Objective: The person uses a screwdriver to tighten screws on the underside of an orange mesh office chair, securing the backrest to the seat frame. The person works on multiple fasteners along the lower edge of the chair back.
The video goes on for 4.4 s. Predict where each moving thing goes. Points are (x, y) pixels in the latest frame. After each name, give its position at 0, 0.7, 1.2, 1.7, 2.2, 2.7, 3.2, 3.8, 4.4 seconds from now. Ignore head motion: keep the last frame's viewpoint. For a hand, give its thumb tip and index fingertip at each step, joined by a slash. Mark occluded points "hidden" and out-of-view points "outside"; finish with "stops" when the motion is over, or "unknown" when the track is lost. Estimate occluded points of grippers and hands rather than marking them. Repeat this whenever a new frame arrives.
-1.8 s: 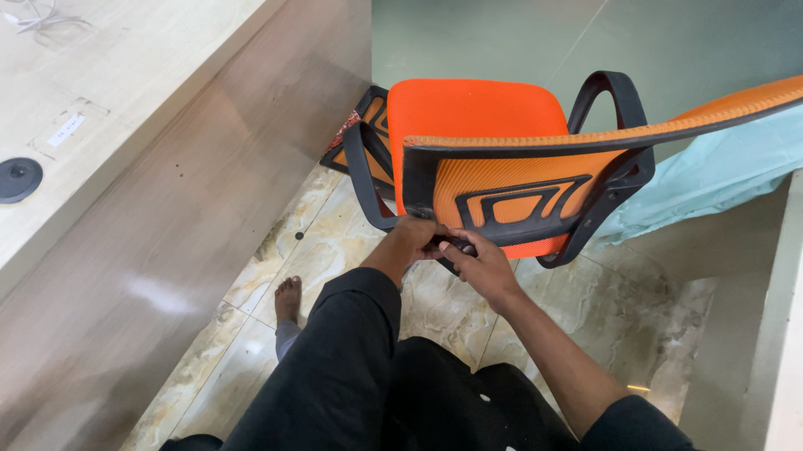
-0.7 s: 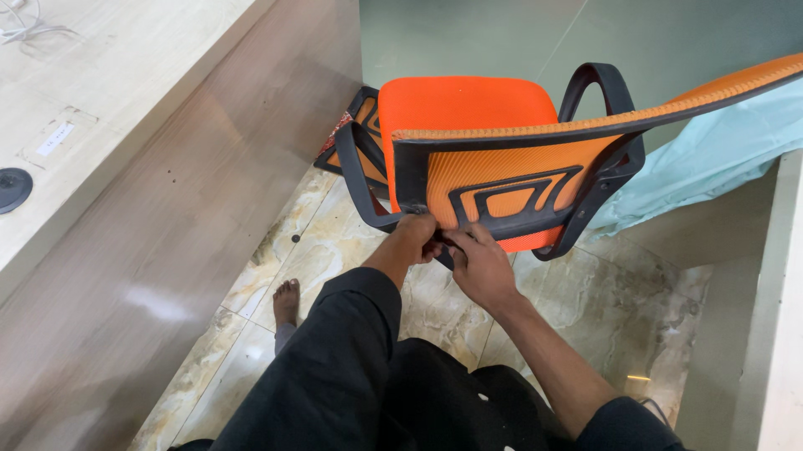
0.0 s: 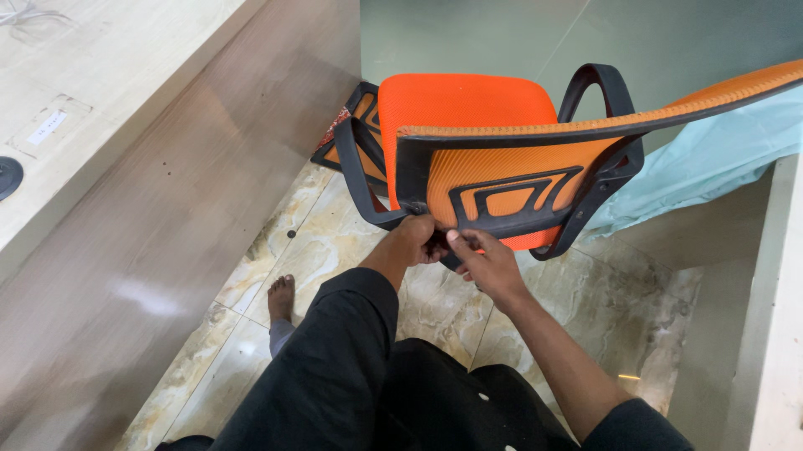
dark red-handled screwdriver: (449, 239) (451, 252) (446, 254) (445, 252) (445, 257) (457, 247) (444, 243) (449, 240) (452, 245)
left hand: (446, 221)/(449, 232) (441, 229)/(441, 240) (439, 236)/(438, 246) (437, 234)/(438, 243) (440, 236)/(436, 249) (443, 228)/(445, 237) (439, 225)/(443, 233) (441, 229)/(441, 243) (442, 223)/(445, 231)
right hand: (452, 237)/(454, 238) (438, 253)/(441, 236) (434, 263)/(436, 247) (436, 255)/(433, 248) (434, 267)/(438, 254) (451, 251)/(455, 240) (450, 239)/(449, 254) (442, 240)/(447, 234) (439, 247)/(442, 225)

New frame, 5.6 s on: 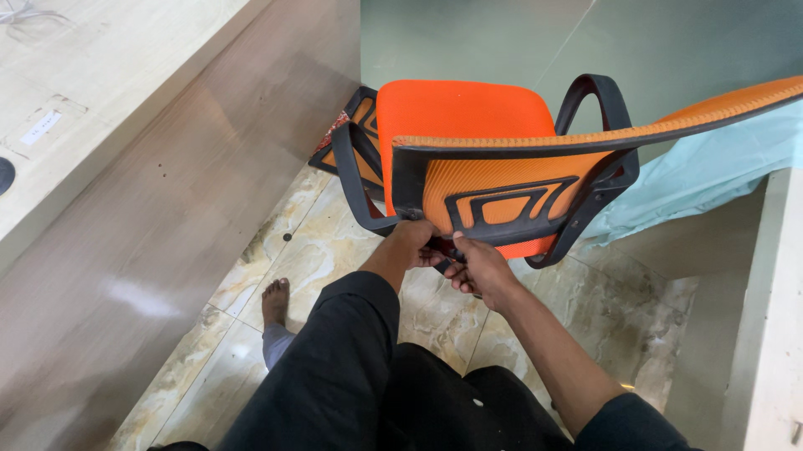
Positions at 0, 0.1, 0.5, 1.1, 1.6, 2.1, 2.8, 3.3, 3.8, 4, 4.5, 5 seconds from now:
left hand: (440, 230)/(442, 239) (439, 232)/(441, 241) (440, 234)/(443, 239) (433, 230)/(436, 232) (436, 228)/(440, 231) (430, 227)/(437, 232) (431, 226)/(440, 235) (426, 223)/(434, 226) stops
right hand: (455, 237)/(447, 249) (449, 243)/(447, 244) (464, 236)/(451, 251) (449, 248)/(444, 246) (452, 261)/(446, 238) (444, 258)/(446, 236) (453, 241)/(454, 233) (443, 242)/(449, 228) (447, 248)/(450, 236) (446, 252)/(454, 237) (441, 245)/(444, 231) (438, 247)/(444, 233)

